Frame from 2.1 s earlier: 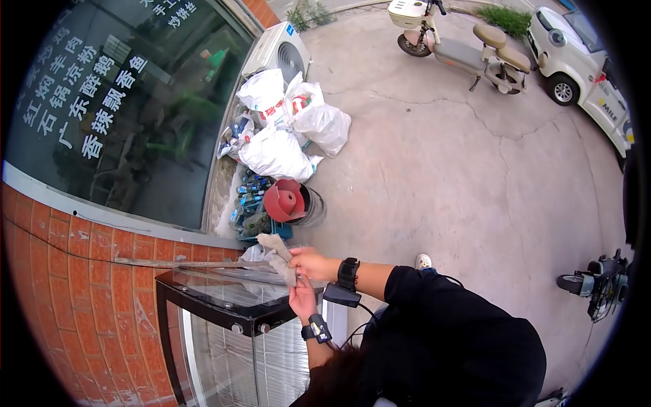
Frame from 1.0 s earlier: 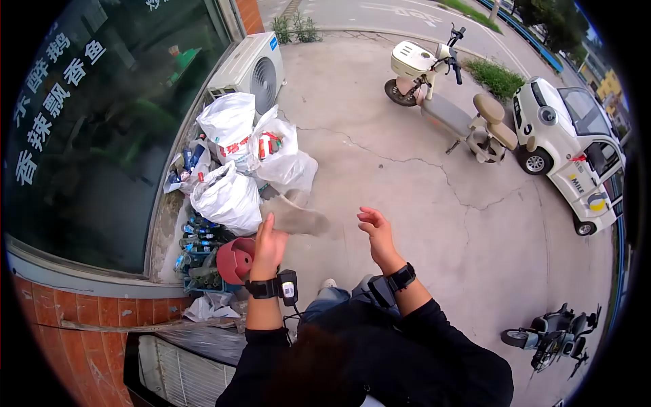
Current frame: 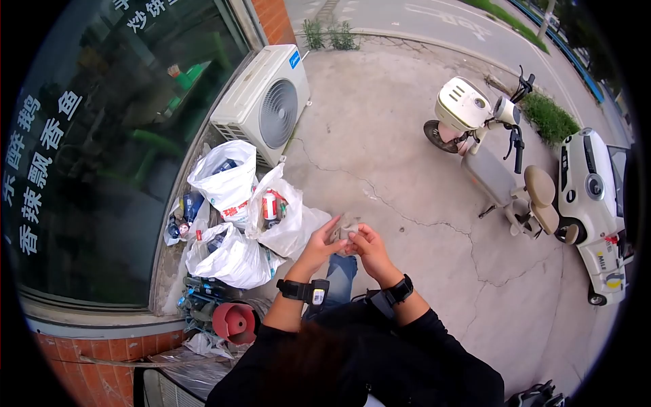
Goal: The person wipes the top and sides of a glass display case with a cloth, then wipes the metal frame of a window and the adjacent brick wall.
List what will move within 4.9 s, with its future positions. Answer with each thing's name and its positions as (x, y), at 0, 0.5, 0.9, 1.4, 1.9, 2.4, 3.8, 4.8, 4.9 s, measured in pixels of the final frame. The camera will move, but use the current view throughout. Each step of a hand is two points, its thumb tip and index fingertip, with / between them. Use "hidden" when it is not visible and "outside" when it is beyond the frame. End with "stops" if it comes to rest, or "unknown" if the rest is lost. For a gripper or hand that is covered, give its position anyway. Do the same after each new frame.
gray cloth: (343, 232) (339, 109) (306, 79) (293, 44) (299, 23) (290, 11) outside outside outside
left hand: (347, 241)/(341, 216) (315, 103)/(320, 109) (292, 72)/(299, 82) (284, 41)/(288, 44) (289, 26)/(294, 29) (290, 9)/(292, 12) outside outside outside
right hand: (351, 236)/(348, 229) (363, 108)/(365, 107) (319, 79)/(320, 75) (303, 47)/(302, 45) (307, 14)/(306, 14) (294, 7)/(292, 8) outside outside outside

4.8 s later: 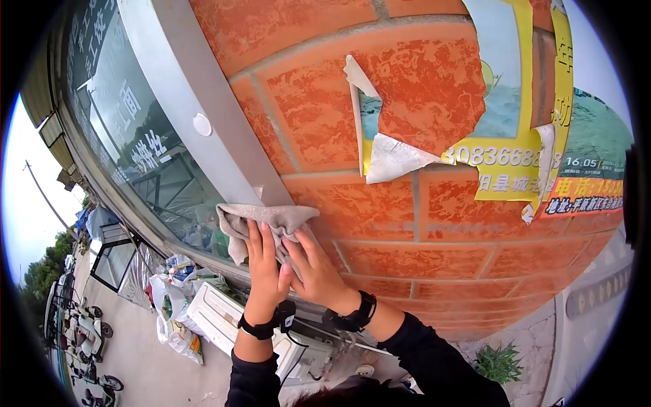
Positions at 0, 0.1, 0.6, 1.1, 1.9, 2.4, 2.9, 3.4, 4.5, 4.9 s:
gray cloth: (267, 221) (263, 219) (293, 259) (217, 168) (230, 185) (247, 204) (283, 251) (314, 285) (302, 271) (280, 247)
left hand: (290, 262)/(264, 222) (286, 260)/(261, 221) (311, 286)/(291, 262) (237, 210)/(218, 169) (248, 226)/(236, 194) (260, 243)/(253, 215) (283, 278)/(283, 258) (312, 307)/(319, 292) (311, 297)/(312, 277) (294, 274)/(292, 253)
right hand: (288, 266)/(287, 239) (282, 265)/(280, 238) (318, 293)/(313, 273) (239, 223)/(235, 185) (252, 223)/(242, 196) (273, 231)/(265, 228) (307, 267)/(305, 265) (336, 297)/(337, 297) (316, 282)/(316, 272) (285, 270)/(306, 235)

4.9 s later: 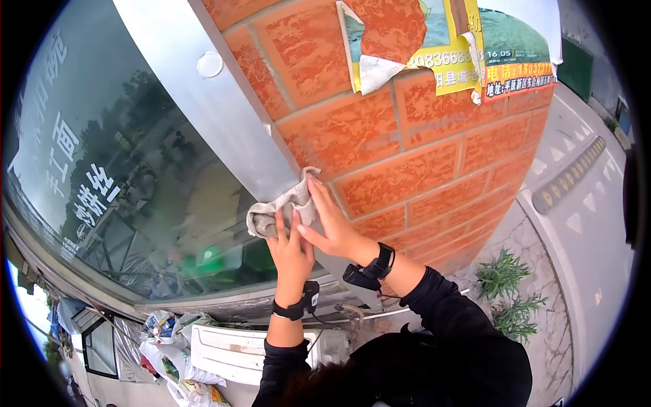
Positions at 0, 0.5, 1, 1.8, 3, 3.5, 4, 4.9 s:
gray cloth: (285, 207) (301, 219) (304, 227) (313, 229) (321, 244) (335, 261) (346, 277) (354, 286)
left hand: (304, 235)/(296, 211) (331, 249)/(315, 225) (330, 245)/(315, 227) (340, 246)/(325, 224) (339, 271)/(330, 245) (346, 287)/(343, 265) (350, 293)/(353, 279) (350, 301)/(356, 285)
right hand: (302, 222)/(311, 177) (317, 232)/(320, 187) (326, 239)/(327, 208) (333, 246)/(330, 220) (347, 253)/(341, 232) (355, 256)/(348, 246) (370, 255)/(361, 262) (357, 288)/(355, 282)

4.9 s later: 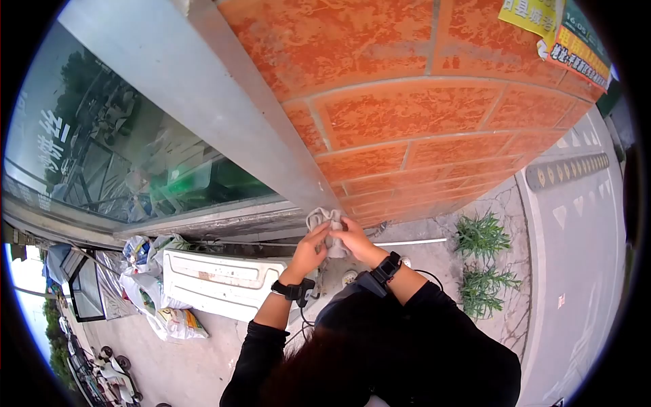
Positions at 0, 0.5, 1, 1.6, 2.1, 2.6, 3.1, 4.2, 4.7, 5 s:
gray cloth: (328, 228) (327, 231) (317, 203) (316, 197) (311, 197) (317, 212) (321, 227) (313, 212) (339, 232) (345, 228)
left hand: (321, 247)/(330, 228) (308, 246)/(309, 229) (343, 227)/(315, 204) (349, 203)/(316, 193) (344, 206)/(309, 196) (345, 206)/(318, 201) (334, 216)/(320, 213) (342, 206)/(312, 199) (348, 240)/(343, 228) (351, 239)/(352, 228)
right hand: (330, 232)/(330, 223) (346, 218)/(350, 212) (316, 204)/(321, 191) (329, 211)/(320, 190) (330, 205)/(319, 195) (330, 221)/(319, 206) (330, 215)/(330, 218) (328, 223)/(315, 203) (354, 230)/(352, 220) (356, 231)/(352, 226)

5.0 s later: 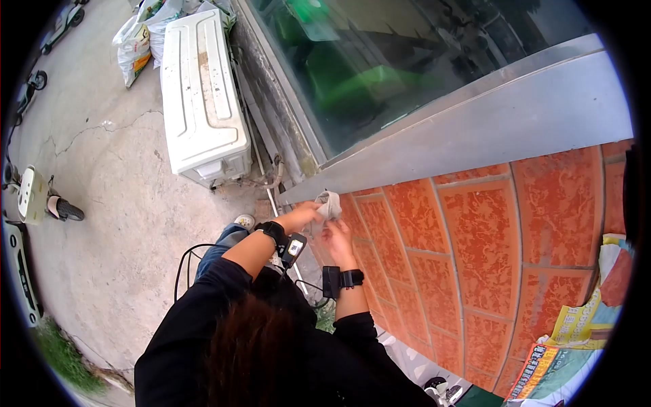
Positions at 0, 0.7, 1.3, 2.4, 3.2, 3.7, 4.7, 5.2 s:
gray cloth: (327, 207) (310, 221) (327, 180) (301, 184) (314, 182) (325, 195) (440, 283) (484, 268)
left hand: (319, 219)/(329, 214) (300, 206)/(299, 207) (336, 185)/(330, 188) (314, 188)/(311, 177) (324, 190)/(330, 183) (324, 210)/(326, 180) (431, 254)/(447, 235) (457, 258)/(490, 242)
right hand: (328, 220)/(328, 213) (332, 237)/(336, 235) (350, 207)/(362, 195) (342, 205)/(332, 206) (358, 206)/(352, 192) (353, 233)/(358, 216) (452, 312)/(455, 304) (461, 295)/(488, 294)

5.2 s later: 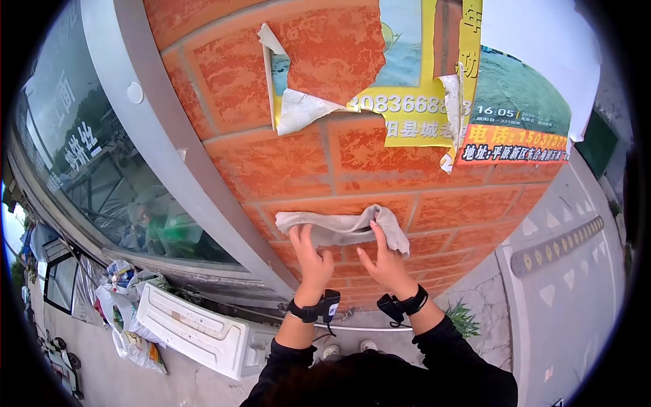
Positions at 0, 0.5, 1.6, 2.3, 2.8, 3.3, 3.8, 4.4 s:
gray cloth: (342, 226) (328, 224) (386, 233) (461, 209) (501, 199) (518, 199) (521, 205) (483, 212)
left hand: (322, 249)/(313, 222) (320, 241)/(321, 218) (374, 248)/(374, 222) (445, 231)/(446, 205) (486, 219)/(493, 195) (503, 225)/(512, 201) (510, 226)/(520, 207) (465, 231)/(472, 213)
right hand: (362, 251)/(374, 222) (337, 241)/(339, 220) (385, 240)/(390, 219) (461, 219)/(466, 199) (500, 205)/(511, 185) (514, 205)/(528, 186) (517, 216)/(528, 200) (480, 224)/(499, 203)

